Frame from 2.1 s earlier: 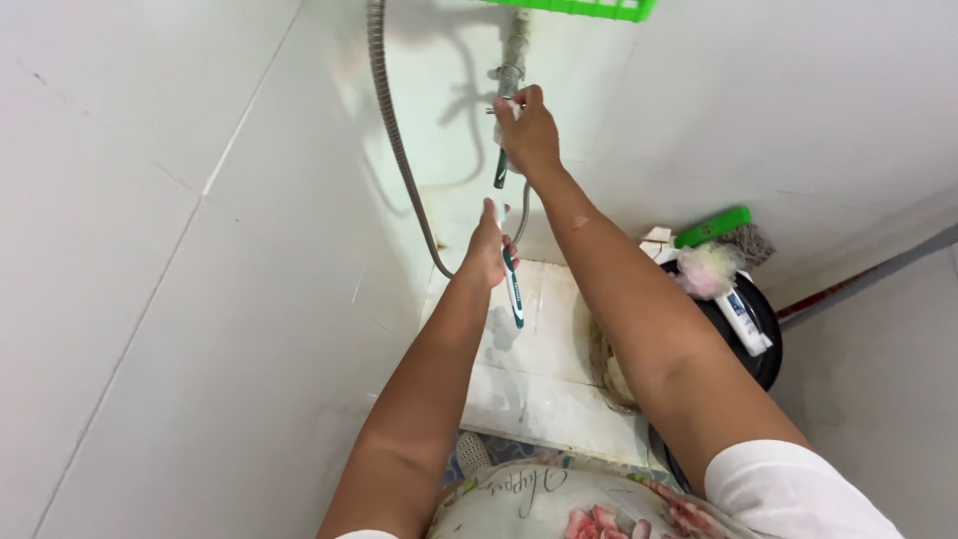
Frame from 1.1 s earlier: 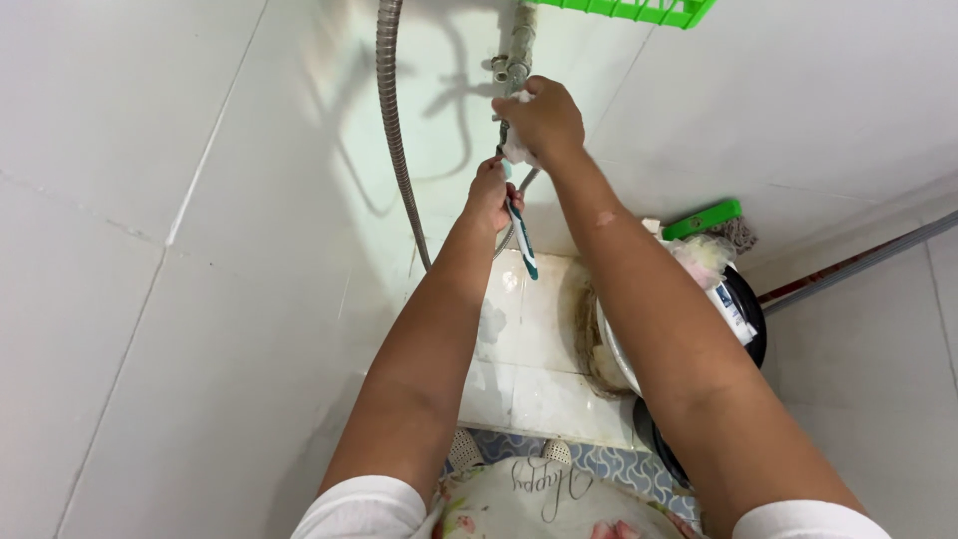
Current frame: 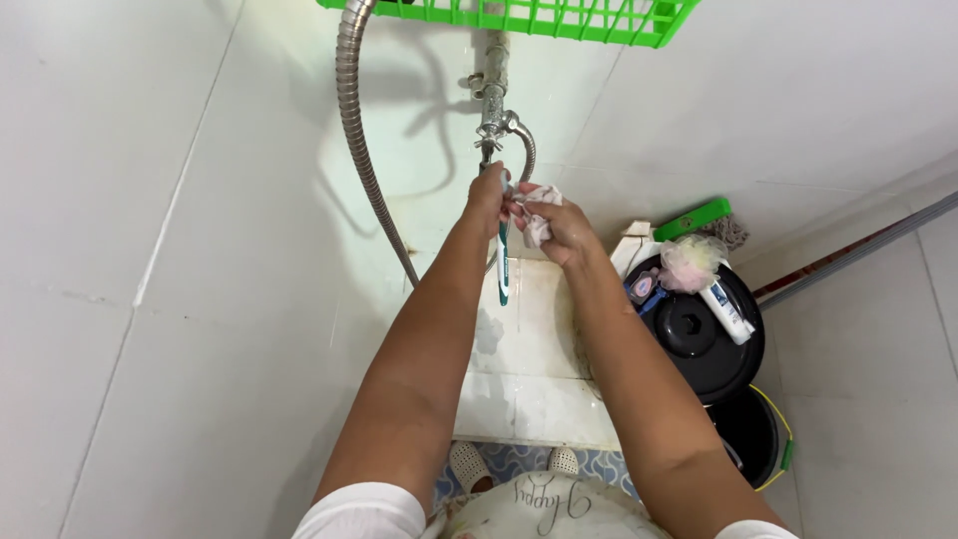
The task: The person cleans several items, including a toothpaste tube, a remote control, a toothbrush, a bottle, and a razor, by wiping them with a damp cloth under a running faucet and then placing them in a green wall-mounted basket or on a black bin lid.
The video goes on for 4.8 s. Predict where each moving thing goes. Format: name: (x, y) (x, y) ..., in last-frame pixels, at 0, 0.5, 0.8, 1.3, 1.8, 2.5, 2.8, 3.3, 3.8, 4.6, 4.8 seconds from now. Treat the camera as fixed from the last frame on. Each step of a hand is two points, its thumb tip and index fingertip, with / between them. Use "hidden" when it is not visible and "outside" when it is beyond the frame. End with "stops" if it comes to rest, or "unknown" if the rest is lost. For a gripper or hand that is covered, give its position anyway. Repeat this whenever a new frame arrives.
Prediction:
white and teal toothbrush: (503, 247) (496, 265) (504, 260) (509, 253) (548, 185) (540, 137) (535, 134) (508, 90) (514, 110) hidden hidden
small white cloth: (536, 211) (519, 215) (514, 202) (537, 170) (562, 96) (565, 162) (551, 155) (559, 167) (553, 188) (572, 263) (582, 286)
left hand: (502, 163)/(511, 175) (505, 172)/(508, 194) (506, 188)/(504, 196) (494, 162)/(496, 179) (530, 93)/(540, 93) (548, 45)/(556, 39) (558, 55)/(556, 51) (525, 77)/(534, 85) (558, 122)/(545, 108) unknown
right hand: (530, 200)/(525, 186) (518, 205)/(516, 191) (519, 164)/(509, 184) (537, 119)/(534, 128) (577, 42)/(556, 56) (558, 124)/(553, 127) (539, 164)/(550, 154) (536, 162)/(546, 155) (530, 187)/(541, 193) (555, 253)/(558, 251) (564, 272)/(567, 269)

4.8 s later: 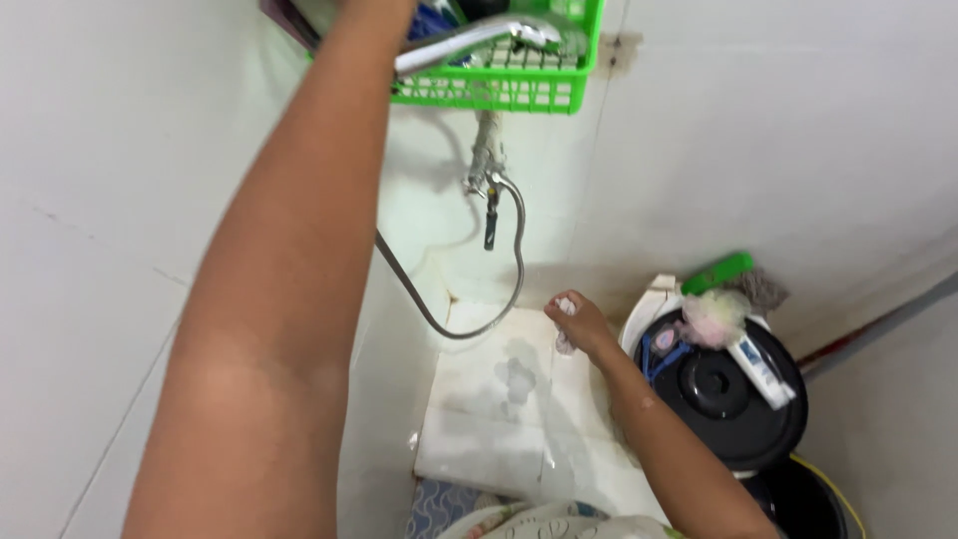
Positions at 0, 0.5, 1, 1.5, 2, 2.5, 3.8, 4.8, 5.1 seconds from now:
small white cloth: (566, 320) (566, 344) (657, 411) (675, 457) (623, 455) (548, 514) (612, 481) (607, 528) outside
metal cross faucet handle: (474, 187) (474, 187) (474, 187) (474, 187) hidden hidden (437, 190) (434, 208) (434, 208)
right hand: (546, 307)/(552, 306) (555, 336)/(560, 325) (654, 392)/(656, 392) (684, 424)/(680, 432) (626, 431)/(623, 435) (552, 499)/(556, 501) (606, 447)/(602, 452) (605, 492)/(601, 498) (577, 513)/(569, 517)

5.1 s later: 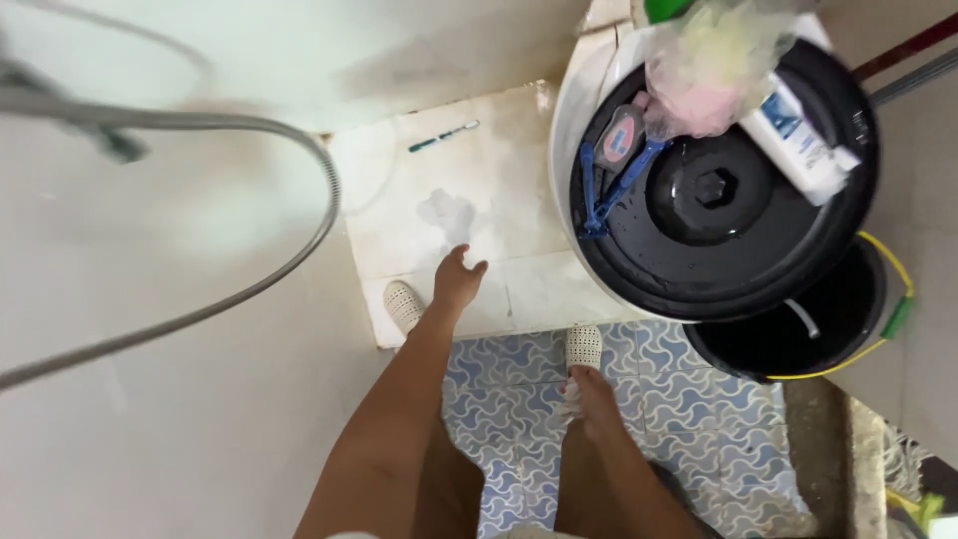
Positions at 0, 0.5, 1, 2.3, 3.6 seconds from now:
white and teal toothbrush: (443, 136) (443, 136) (488, 93) (537, 316) hidden
small white cloth: (572, 398) (549, 376) (516, 366) hidden hidden
white shampoo bottle with blue label: (795, 138) hidden hidden (746, 156) (641, 239)
left hand: (483, 263)/(463, 244) (463, 148)/(433, 119) (449, 145)/(439, 118) (499, 317)/(500, 313) unknown
right hand: (578, 367)/(571, 369) (559, 351)/(553, 348) (521, 345)/(516, 344) (745, 217)/(775, 186) (620, 267)/(614, 242)

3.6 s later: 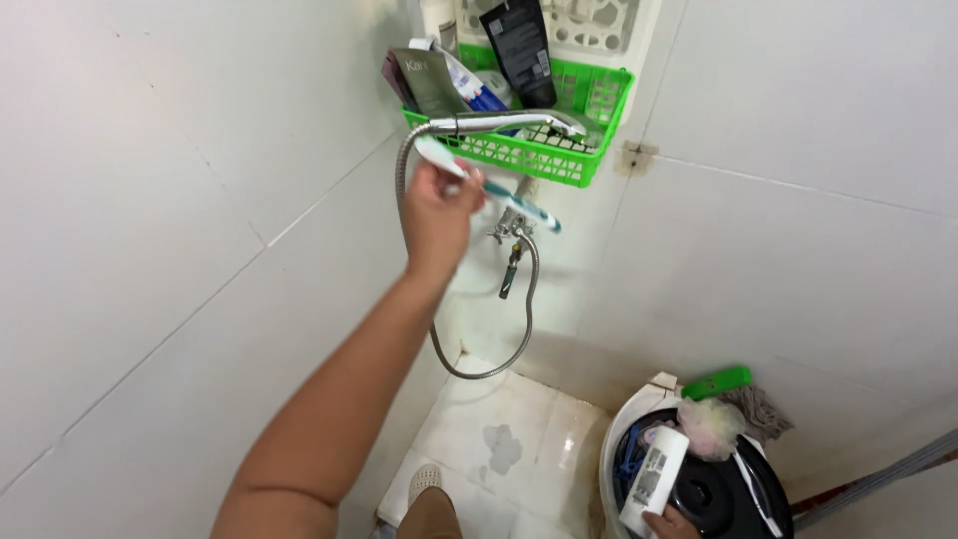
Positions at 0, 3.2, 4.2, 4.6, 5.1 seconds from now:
white shampoo bottle with blue label: (654, 478) (630, 490) (520, 391) (513, 355) (521, 330)
left hand: (478, 175)/(466, 169) (558, 247)/(553, 244) (521, 384)/(528, 397) (518, 341)/(520, 351) (523, 314)/(524, 325)
right hand: (632, 499)/(629, 485) (611, 530)/(615, 517) (569, 363)/(572, 360) (508, 229)/(518, 210) (513, 227)/(510, 224)

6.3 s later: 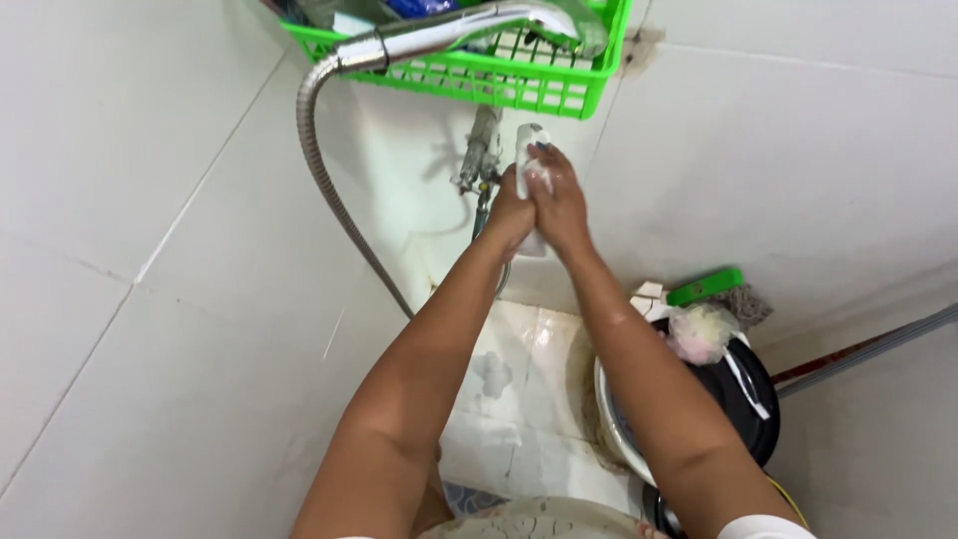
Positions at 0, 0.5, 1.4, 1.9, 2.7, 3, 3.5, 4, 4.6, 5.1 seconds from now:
small white cloth: (537, 174) (511, 148) (546, 139) (529, 141) (535, 167) (539, 157) (545, 152) (539, 204) (545, 207) (575, 170)
white shampoo bottle with blue label: (530, 187) (518, 212) (525, 188) (538, 210) (522, 172) (520, 182) (520, 202) (520, 169) (516, 158) (525, 158)
left hand: (544, 189)/(523, 165) (533, 239)/(501, 178) (518, 170)/(513, 155) (529, 194)/(523, 169) (526, 142)/(522, 135) (518, 152)/(509, 149) (530, 178)/(525, 174) (511, 123)/(502, 127) (518, 140)/(527, 133) (510, 148)/(513, 144)
right hand: (543, 168)/(545, 147) (503, 150)/(508, 150) (525, 155)/(529, 119) (534, 130)/(521, 137) (537, 167)/(548, 144) (534, 162)/(545, 142) (515, 121)/(506, 132) (540, 190)/(533, 181) (550, 167)/(535, 171) (576, 156)/(560, 163)

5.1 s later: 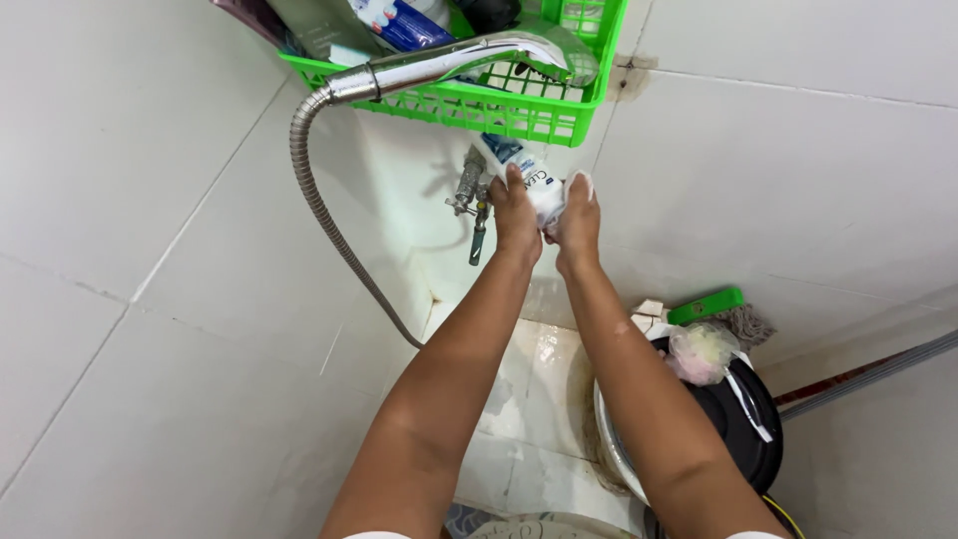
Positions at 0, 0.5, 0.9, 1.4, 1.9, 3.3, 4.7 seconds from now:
small white cloth: (575, 192) (550, 209) (569, 183) (561, 205) (552, 225) (549, 207) (537, 155)
white shampoo bottle with blue label: (525, 178) (529, 188) (529, 186) (518, 175) (542, 189) (536, 189) (535, 226)
left hand: (511, 169)/(514, 165) (533, 171)/(558, 185) (517, 179)/(545, 181) (516, 183)/(532, 180) (520, 200)/(533, 194) (528, 195)/(531, 194) (527, 208)/(544, 221)
right hand: (576, 177)/(560, 184) (543, 221)/(544, 185) (555, 190)/(549, 176) (536, 206)/(543, 180) (554, 220)/(562, 194) (555, 189)/(548, 176) (537, 159)/(543, 139)

